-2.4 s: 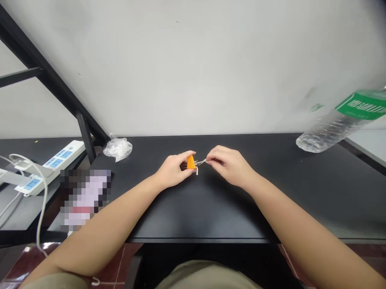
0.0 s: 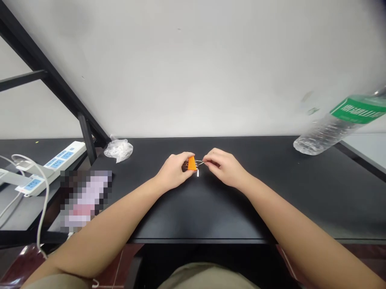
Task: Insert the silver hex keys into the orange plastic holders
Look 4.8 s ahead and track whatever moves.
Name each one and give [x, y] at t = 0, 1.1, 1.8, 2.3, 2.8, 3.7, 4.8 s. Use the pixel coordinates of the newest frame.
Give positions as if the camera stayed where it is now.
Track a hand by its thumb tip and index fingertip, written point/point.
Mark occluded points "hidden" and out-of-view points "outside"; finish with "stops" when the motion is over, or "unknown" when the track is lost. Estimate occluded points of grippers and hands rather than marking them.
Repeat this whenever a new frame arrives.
orange hex key holder: [192, 164] [192, 165] [192, 163] [195, 166] [195, 167] [197, 170] [193, 167]
left hand: [193, 170]/[195, 157] [195, 169]/[197, 160] [194, 172]/[194, 156] [196, 174]/[197, 159] [196, 174]/[198, 160] [197, 177]/[202, 164] [193, 173]/[197, 161]
right hand: [209, 163]/[203, 165] [208, 167]/[207, 169] [211, 167]/[209, 167] [209, 162]/[204, 165] [209, 163]/[201, 166] [201, 164]/[203, 169] [213, 172]/[212, 173]

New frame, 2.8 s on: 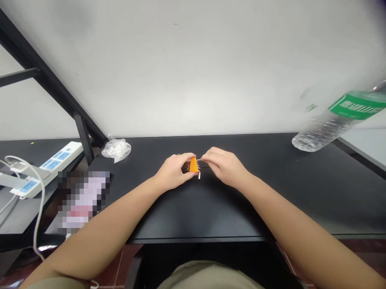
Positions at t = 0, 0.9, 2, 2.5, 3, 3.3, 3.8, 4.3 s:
orange hex key holder: [194, 165] [196, 169] [192, 166] [193, 168] [196, 169] [198, 171] [216, 158] [214, 152]
left hand: [195, 173]/[197, 159] [196, 176]/[201, 163] [192, 172]/[196, 160] [193, 174]/[197, 161] [197, 176]/[201, 163] [198, 176]/[202, 165] [184, 167]/[190, 153] [184, 170]/[188, 158]
right hand: [208, 161]/[200, 164] [200, 163]/[202, 167] [212, 170]/[212, 172] [208, 167]/[206, 170] [200, 163]/[205, 164] [196, 164]/[199, 168] [215, 157]/[215, 161] [216, 151]/[216, 147]

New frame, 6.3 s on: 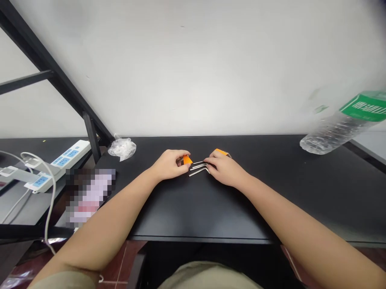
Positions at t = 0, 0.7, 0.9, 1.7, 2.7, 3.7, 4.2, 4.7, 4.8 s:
orange hex key holder: [188, 161] [192, 164] [197, 166] [196, 164] [189, 154] stops
large silver hex key: hidden hidden hidden hidden [197, 173] [195, 174] [197, 179] [203, 157] [204, 156]
left hand: [189, 165]/[192, 157] [193, 172]/[197, 158] [198, 174]/[202, 165] [199, 172]/[201, 162] [193, 160]/[192, 149] [189, 158]/[192, 147] [190, 161]/[192, 147] [195, 161]/[194, 146] [194, 161]/[193, 146]
right hand: [208, 166]/[203, 165] [206, 168]/[204, 167] [200, 164]/[201, 162] [209, 161]/[207, 165] [213, 162]/[207, 165] [207, 176]/[204, 177] [210, 175]/[209, 178] [216, 159]/[211, 161] [217, 158]/[212, 160]

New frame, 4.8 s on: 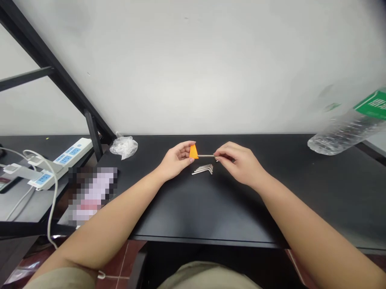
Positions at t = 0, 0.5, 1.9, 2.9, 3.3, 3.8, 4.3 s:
orange hex key holder: [194, 152] [198, 157] [190, 157] [198, 163] [196, 160] [191, 154] [193, 160]
large silver hex key: [206, 156] [206, 163] [197, 160] hidden hidden hidden hidden
silver hex key: hidden hidden [207, 157] [204, 166] [202, 163] hidden hidden
silver hex key: hidden hidden hidden hidden hidden [205, 175] [204, 158]
left hand: [197, 160]/[196, 144] [200, 166]/[201, 149] [194, 163]/[196, 150] [201, 172]/[204, 157] [199, 168]/[202, 152] [192, 163]/[195, 146] [196, 167]/[198, 153]
right hand: [220, 157]/[215, 159] [211, 163]/[210, 160] [221, 158]/[216, 160] [205, 169]/[204, 167] [206, 165]/[207, 169] [217, 175]/[216, 177] [215, 158]/[212, 161]

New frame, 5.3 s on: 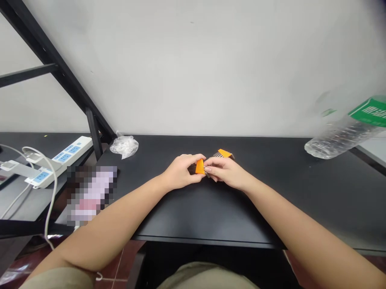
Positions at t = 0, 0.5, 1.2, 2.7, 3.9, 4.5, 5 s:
orange hex key holder: [200, 167] [194, 158] [196, 160] [196, 161] [198, 164] [196, 165] [199, 167]
silver hex key: hidden [204, 168] [205, 157] hidden hidden hidden hidden
thin silver hex key: hidden hidden hidden [206, 168] [205, 162] stops
left hand: [203, 175]/[207, 163] [196, 166]/[200, 151] [198, 168]/[200, 154] [199, 168]/[202, 151] [200, 172]/[203, 158] [198, 172]/[201, 159] [201, 176]/[203, 161]
right hand: [206, 169]/[204, 173] [213, 171]/[210, 172] [216, 160]/[210, 162] [216, 171]/[215, 174] [214, 166]/[209, 169] [206, 165]/[201, 160] [211, 165]/[204, 165]

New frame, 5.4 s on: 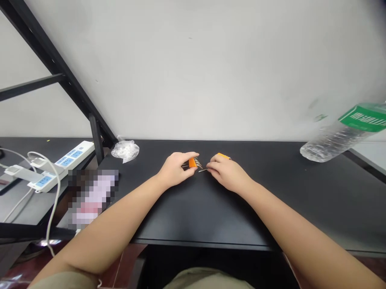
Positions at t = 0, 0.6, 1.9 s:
orange hex key holder: [192, 163] [194, 164] [199, 172]
left hand: [195, 168]/[199, 155] [197, 172]/[198, 157] [201, 179]/[203, 167]

